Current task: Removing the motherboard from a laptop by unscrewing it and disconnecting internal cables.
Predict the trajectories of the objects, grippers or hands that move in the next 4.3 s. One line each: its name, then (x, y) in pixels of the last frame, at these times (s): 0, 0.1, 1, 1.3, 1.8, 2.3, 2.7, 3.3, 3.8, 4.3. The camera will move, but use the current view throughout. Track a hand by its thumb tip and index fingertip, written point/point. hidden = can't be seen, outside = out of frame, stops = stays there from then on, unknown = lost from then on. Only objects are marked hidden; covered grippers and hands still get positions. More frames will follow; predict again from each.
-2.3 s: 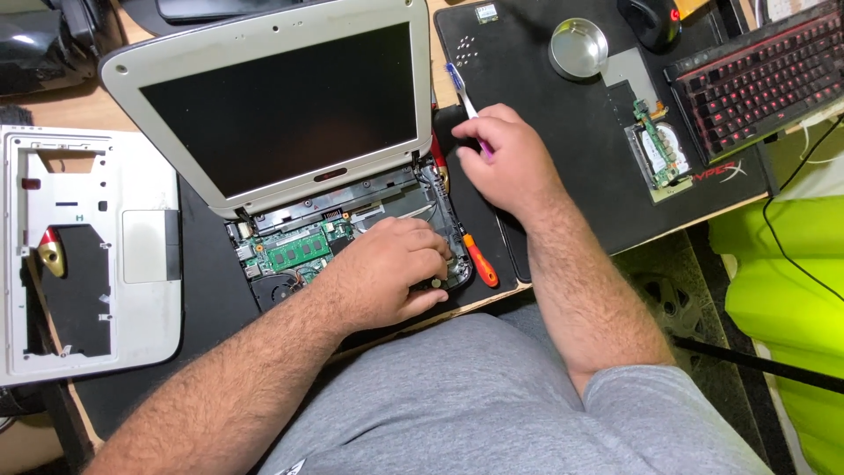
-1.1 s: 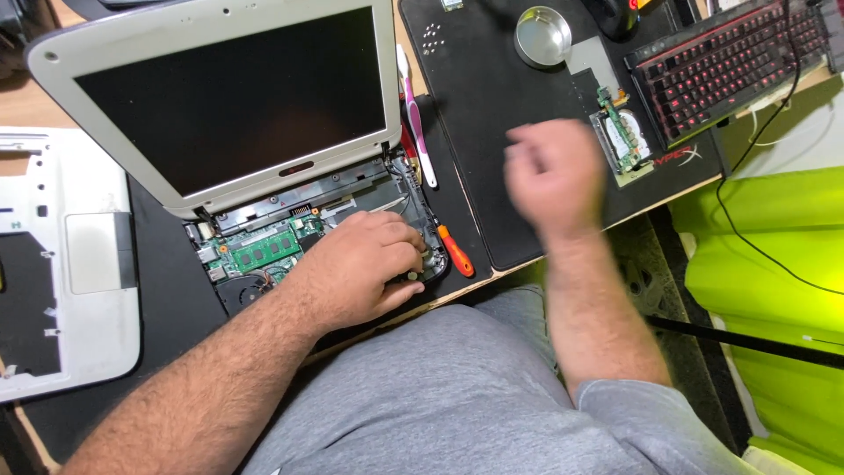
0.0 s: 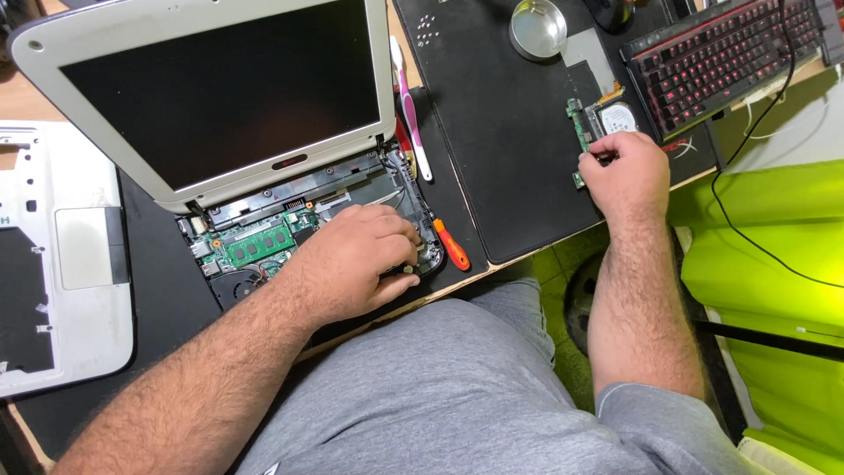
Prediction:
left hand: (415, 276)/(407, 265) (415, 276)/(407, 265) (415, 277)/(407, 266) (414, 276)/(406, 265) (417, 283)/(410, 264) (419, 284)/(408, 264) (419, 284)/(410, 266) (402, 264)/(394, 247) (281, 287)/(272, 279) (262, 345)/(247, 332)
right hand: (584, 159)/(592, 151) (586, 158)/(593, 152) (611, 152)/(624, 139) (611, 154)/(619, 140) (607, 164)/(620, 148) (613, 162)/(629, 146) (616, 161)/(625, 150) (624, 155)/(631, 144) (409, 282)/(404, 264) (454, 282)/(463, 253)

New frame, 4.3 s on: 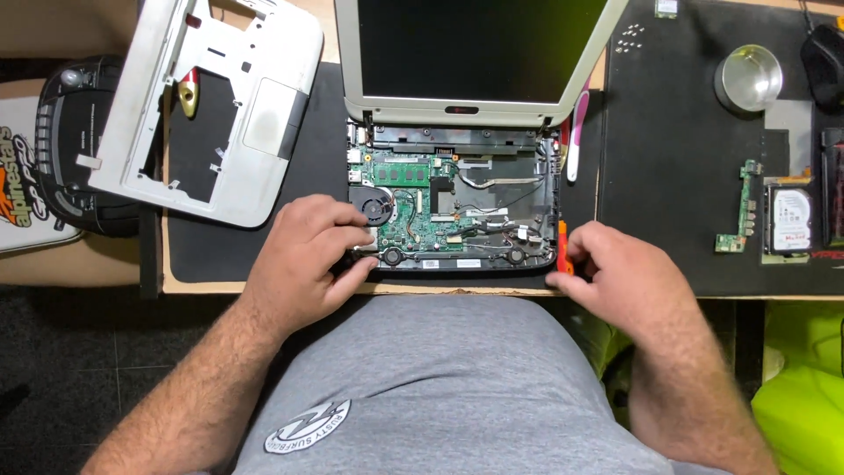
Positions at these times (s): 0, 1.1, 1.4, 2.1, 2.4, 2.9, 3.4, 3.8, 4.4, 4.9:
red and orange screwdriver: (563, 245) (527, 270) (500, 245) (505, 246) (509, 245) (518, 243) (497, 241) (505, 243) (781, 194) (749, 185)
short black cable with white connectors: (498, 227) (498, 227) (498, 227) (498, 227) (479, 225) (489, 222) (479, 225) (481, 222) (759, 160) (723, 159)
left hand: (373, 258)/(368, 240) (445, 236)/(453, 212) (443, 226)/(447, 212) (446, 217)/(448, 210) (444, 216)/(447, 211) (448, 224)/(445, 218) (462, 234)/(447, 222) (467, 222)/(462, 212) (462, 242)/(459, 223) (460, 233)/(454, 221)
right hand: (553, 285)/(572, 262) (500, 270)/(496, 255) (510, 249)/(501, 246) (482, 238)/(487, 238) (483, 234)/(487, 238) (495, 244)/(499, 232) (490, 239)/(492, 231) (498, 240)/(498, 226) (757, 190)/(767, 188) (726, 185)/(736, 192)

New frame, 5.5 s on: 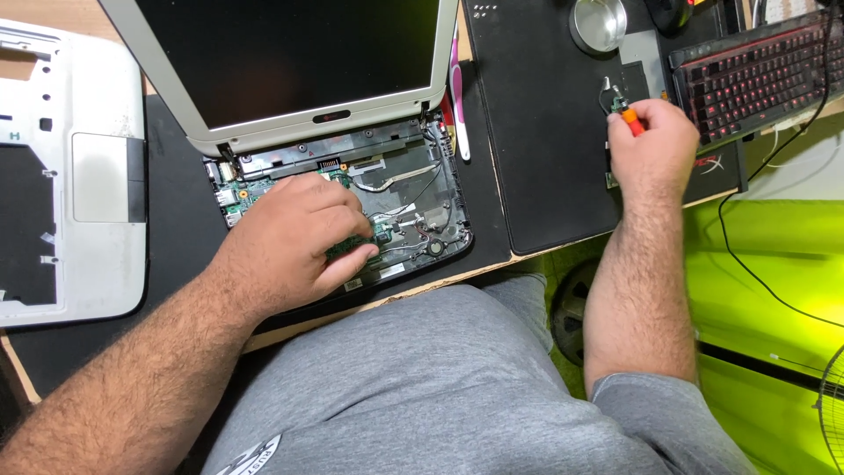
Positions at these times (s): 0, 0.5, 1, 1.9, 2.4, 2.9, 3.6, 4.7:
red and orange screwdriver: (632, 121) (651, 121) (408, 214) (369, 236) (373, 226) (359, 220) (358, 213) (418, 163)
short black cable with white connectors: (604, 98) (606, 122) stops
left hand: (373, 252)/(363, 239) (368, 239)/(361, 233) (273, 238)/(277, 229) (297, 290)/(302, 259) (313, 264)/(310, 255) (318, 259)/(305, 268) (316, 256)/(302, 264) (280, 270)/(271, 251)
right hand: (613, 119)/(623, 117) (631, 120)/(654, 105) (394, 236)/(392, 206) (352, 261)/(348, 254) (351, 253)/(354, 247) (337, 250)/(338, 248) (336, 245)/(336, 241) (409, 163)/(399, 156)

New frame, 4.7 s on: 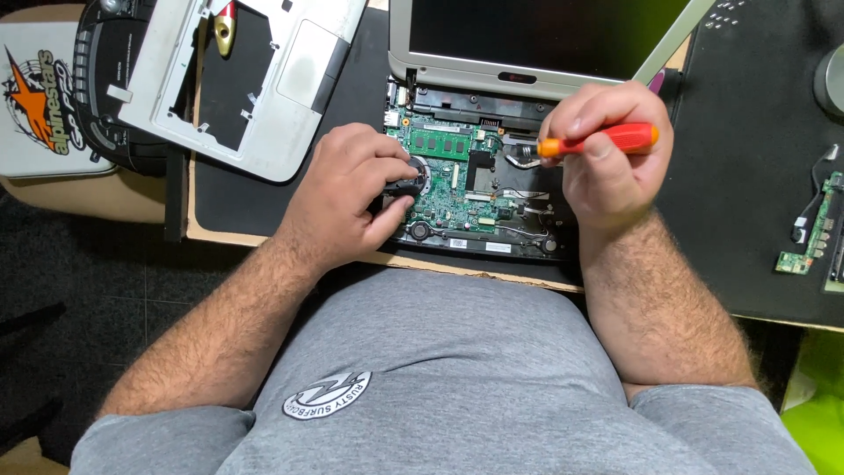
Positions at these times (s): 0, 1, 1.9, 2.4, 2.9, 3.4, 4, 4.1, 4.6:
red and orange screwdriver: (593, 141) (523, 145) (442, 161) stops
left hand: (407, 196)/(411, 174) (395, 182)/(394, 117) (406, 182)/(409, 133) stops
right hand: (588, 135)/(574, 128) (496, 146)/(499, 134) (421, 159)/(419, 145) (423, 159)/(424, 150) (423, 156)/(432, 151) (426, 157)/(435, 152) (425, 154)/(435, 151) stops

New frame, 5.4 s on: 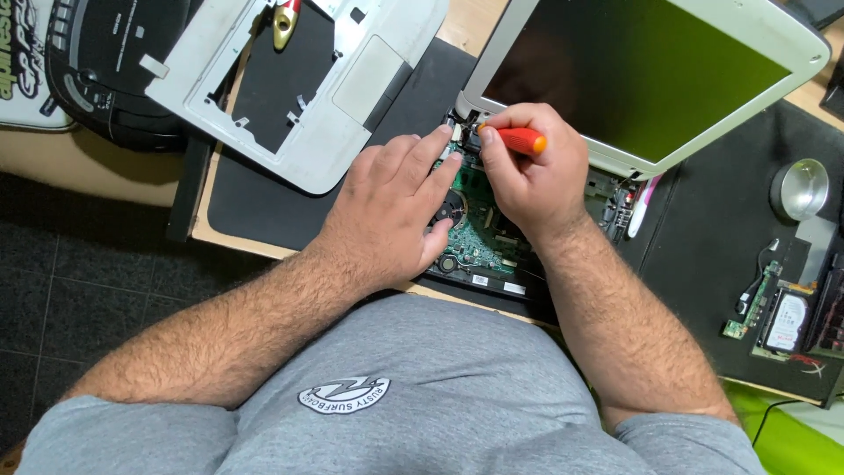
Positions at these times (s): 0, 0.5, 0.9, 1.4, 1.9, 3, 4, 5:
red and orange screwdriver: (512, 139) (509, 128) (527, 140) (502, 167) (519, 173) (582, 161) (585, 166) (599, 157)
left hand: (446, 219)/(456, 158) (447, 224)/(456, 158) (446, 224)/(457, 159) (444, 225)/(458, 158) (446, 219)/(457, 158) (467, 135)/(466, 132) (472, 133)/(461, 131) (430, 227)/(431, 192)
right hand: (485, 130)/(490, 123) (484, 122)/(489, 124) (501, 131)/(502, 133) (476, 158)/(477, 161) (487, 162)/(490, 157) (564, 148)/(555, 143) (564, 156)/(559, 150) (574, 150)/(600, 139)

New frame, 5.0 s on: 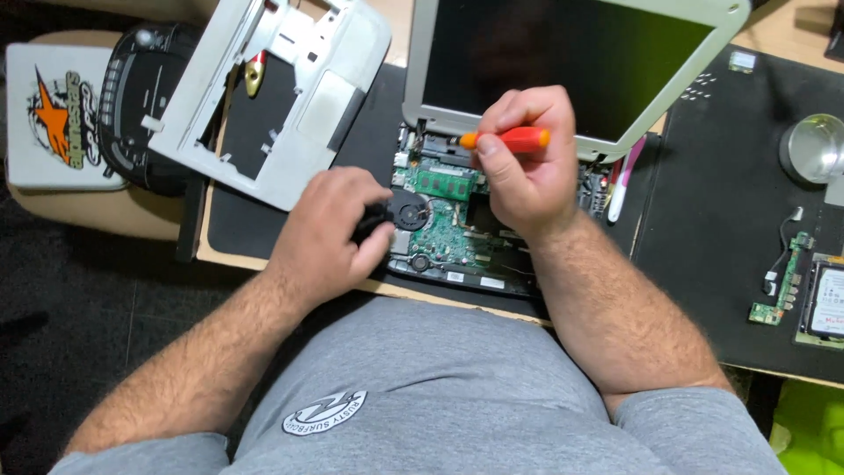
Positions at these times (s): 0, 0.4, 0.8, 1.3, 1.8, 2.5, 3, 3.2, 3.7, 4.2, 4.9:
red and orange screwdriver: (508, 140) (504, 221) (439, 258) (438, 255) (431, 255) (420, 255) (410, 272) (417, 274) (418, 262) hidden hidden
left hand: (388, 229)/(387, 197) (389, 254)/(394, 242) (396, 254)/(398, 235) (393, 252)/(396, 233) (411, 259)/(407, 248) (404, 241)/(409, 246) (423, 256)/(412, 265) (436, 259)/(413, 253) (427, 256)/(416, 251) (433, 267)/(415, 266) (430, 253)/(413, 255)
right hand: (482, 137)/(504, 123) (476, 234)/(483, 203) (424, 260)/(425, 235) (424, 260)/(422, 233) (409, 268)/(392, 260) (414, 264)/(419, 245) (412, 273)/(393, 263) (405, 302)/(396, 268) (426, 261)/(403, 250) (416, 279)/(399, 266) (405, 292)/(404, 271)

